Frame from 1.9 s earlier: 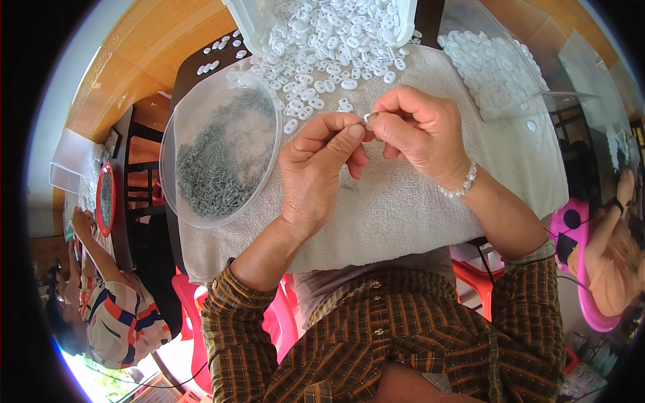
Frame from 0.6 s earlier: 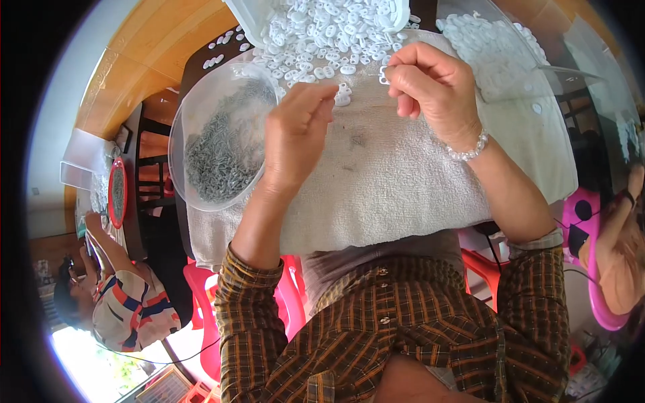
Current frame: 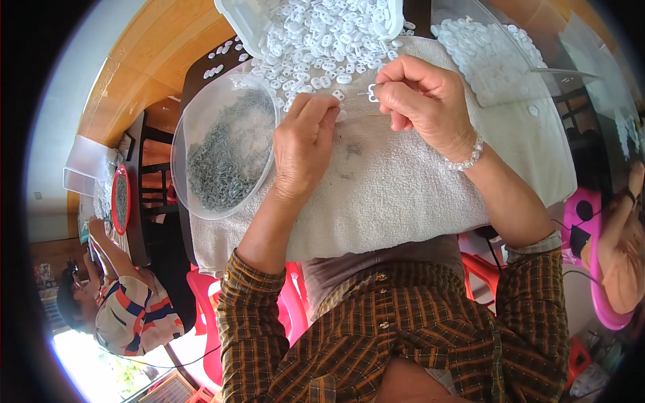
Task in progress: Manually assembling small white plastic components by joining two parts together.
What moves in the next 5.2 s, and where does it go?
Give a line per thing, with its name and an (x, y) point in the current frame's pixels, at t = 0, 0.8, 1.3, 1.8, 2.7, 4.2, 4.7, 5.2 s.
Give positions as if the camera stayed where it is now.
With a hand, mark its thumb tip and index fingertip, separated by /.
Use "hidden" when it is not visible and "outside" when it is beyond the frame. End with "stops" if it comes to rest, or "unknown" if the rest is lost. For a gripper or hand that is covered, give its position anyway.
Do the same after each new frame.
white plastic cord-lock plunger: (373, 93) (371, 99) (367, 98) (366, 104) (368, 108) (366, 115) stops
small metal spring: (362, 94) (359, 99) (360, 101) (359, 105) (359, 110) (361, 121) (361, 121) hidden
left hand: (335, 112)/(336, 105) (332, 112)/(335, 97) (345, 115)/(354, 108) (349, 119)/(361, 118) (341, 119)/(350, 95) (340, 119)/(354, 102) (343, 123)/(353, 106) (345, 124)/(353, 108)
right hand: (380, 90)/(378, 92) (376, 93)/(377, 101) (375, 94)/(372, 96) (371, 100)/(370, 105) (375, 102)/(371, 106) (377, 111)/(382, 113) (377, 112)/(385, 112) (375, 115)/(378, 115)

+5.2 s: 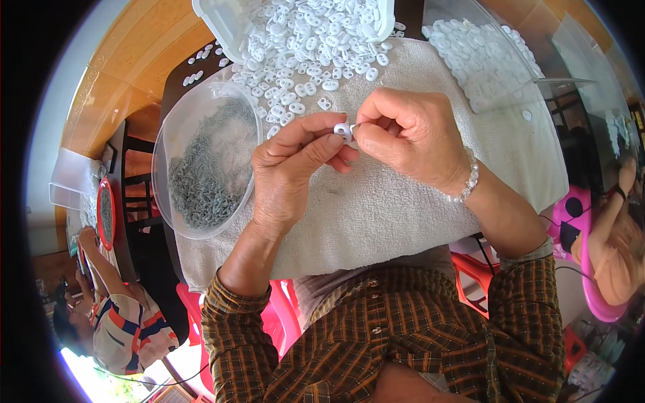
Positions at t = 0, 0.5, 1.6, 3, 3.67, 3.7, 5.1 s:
left hand: (332, 137)/(341, 119) (333, 140)/(342, 122) (325, 128)/(334, 114) (333, 135)/(339, 111) (333, 141)/(338, 123) (332, 142)/(338, 124) (375, 58)/(379, 38)
right hand: (365, 126)/(368, 127) (359, 125)/(362, 133) (353, 137)/(344, 110) (354, 137)/(351, 112) (354, 139)/(350, 120) (353, 141)/(351, 121) (364, 98)/(376, 102)

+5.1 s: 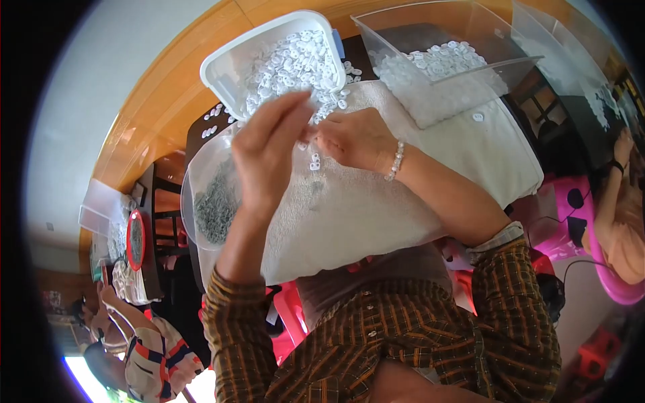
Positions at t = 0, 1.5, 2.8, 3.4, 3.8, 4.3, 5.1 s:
white plastic cord-lock plunger: hidden hidden (303, 159) (301, 156) (309, 143) (308, 150) (306, 171)
left hand: (303, 112)/(308, 97) (293, 189)/(294, 182) (291, 160)/(299, 158) (296, 164)/(303, 161) (301, 181)/(306, 174) (306, 185)/(306, 180) (294, 176)/(287, 158)
right hand: (321, 138)/(332, 139) (318, 163)/(318, 160) (308, 163)/(309, 158) (308, 158)/(311, 156) (314, 144)/(315, 142) (315, 151)/(316, 148) (314, 169)/(316, 166)

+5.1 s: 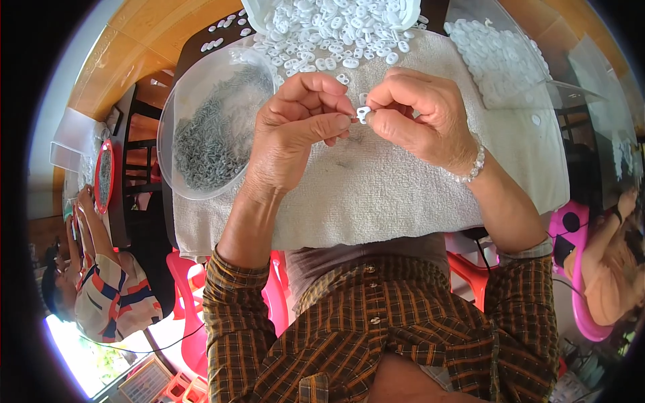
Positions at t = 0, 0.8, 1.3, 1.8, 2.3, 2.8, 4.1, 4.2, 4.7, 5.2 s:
white plastic cord-lock plunger: (363, 114) (361, 108) (371, 99) (367, 103) (363, 102) (384, 59) (378, 74) (376, 75) (377, 76) (383, 84)
white oval cord-lock shell: hidden hidden hidden hidden hidden hidden (333, 83) (338, 88) (343, 82) (356, 88)
small metal spring: (354, 119) (357, 110) (359, 105) (361, 108) hidden hidden (365, 76) (364, 77) (364, 80) (370, 88)
left hand: (343, 116)/(339, 89) (346, 115)/(335, 88) (344, 106)/(343, 83) (351, 111)/(357, 108) (349, 110)/(354, 106) (340, 65)/(346, 57) (343, 94)/(349, 70) (341, 96)/(349, 72) (333, 85)/(342, 71) (343, 90)/(355, 72)
right hand: (375, 115)/(379, 111) (372, 110)/(377, 108) (379, 103)/(384, 104) (378, 105)/(384, 105) (375, 102)/(379, 102) (392, 62)/(393, 69) (386, 75)/(385, 79) (386, 76)/(383, 79) (384, 79)/(382, 83) (395, 87)/(398, 86)

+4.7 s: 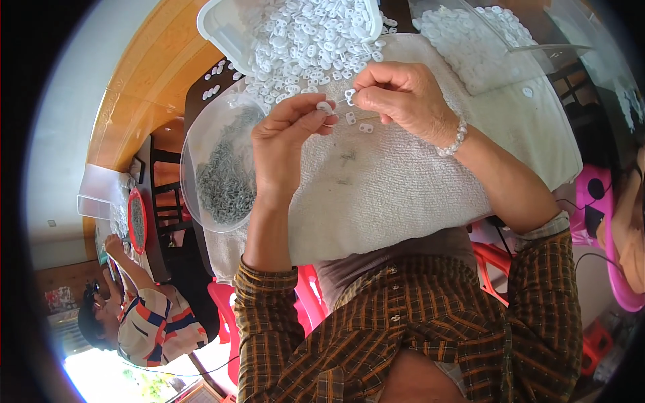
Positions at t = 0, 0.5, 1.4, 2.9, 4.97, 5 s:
white plastic cord-lock plunger: (351, 97) (352, 105) (351, 113) (352, 114) (349, 121) (349, 121)
white oval cord-lock shell: (324, 108) (334, 113) (335, 117) (343, 118) (345, 113) (346, 113)
small metal spring: (340, 103) (344, 111) (344, 118) hidden hidden hidden
left hand: (316, 113)/(321, 99) (323, 118)/(329, 98) (327, 121)/(331, 105) (334, 125)/(341, 106) stops
right hand: (357, 97)/(357, 101) (364, 105)/(366, 103) (365, 109)/(368, 108) (364, 114)/(367, 112) (357, 129)/(352, 107) (356, 129)/(352, 106)

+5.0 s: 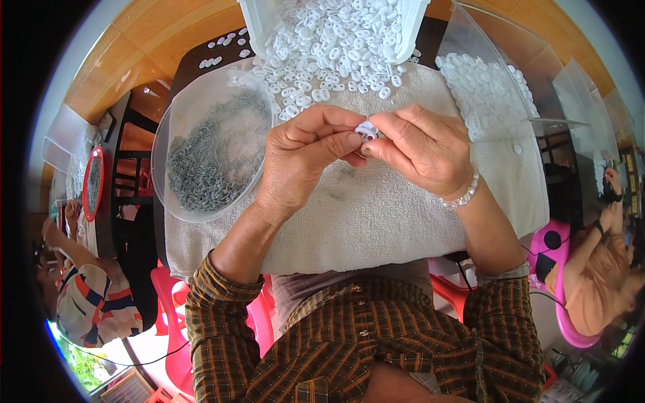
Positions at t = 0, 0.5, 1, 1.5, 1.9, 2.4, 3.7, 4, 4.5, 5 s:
white plastic cord-lock plunger: (368, 137) (367, 137) (362, 139) (360, 142) (357, 141) (359, 130) (358, 134) (355, 134) (359, 129) (361, 130)
left hand: (353, 136)/(360, 122) (351, 137)/(360, 123) (348, 136)/(359, 125) (348, 137)/(357, 127) (345, 136)/(355, 127) (346, 131)/(357, 107) (348, 135)/(357, 118) (347, 134)/(357, 115) stops
right hand: (371, 146)/(379, 124) (371, 144)/(378, 124) (366, 143)/(377, 129) (364, 147)/(372, 130) (362, 147)/(373, 133) (366, 132)/(375, 111) (365, 141)/(371, 114) (365, 141)/(371, 119) (367, 137)/(374, 110) (370, 138)/(371, 111)

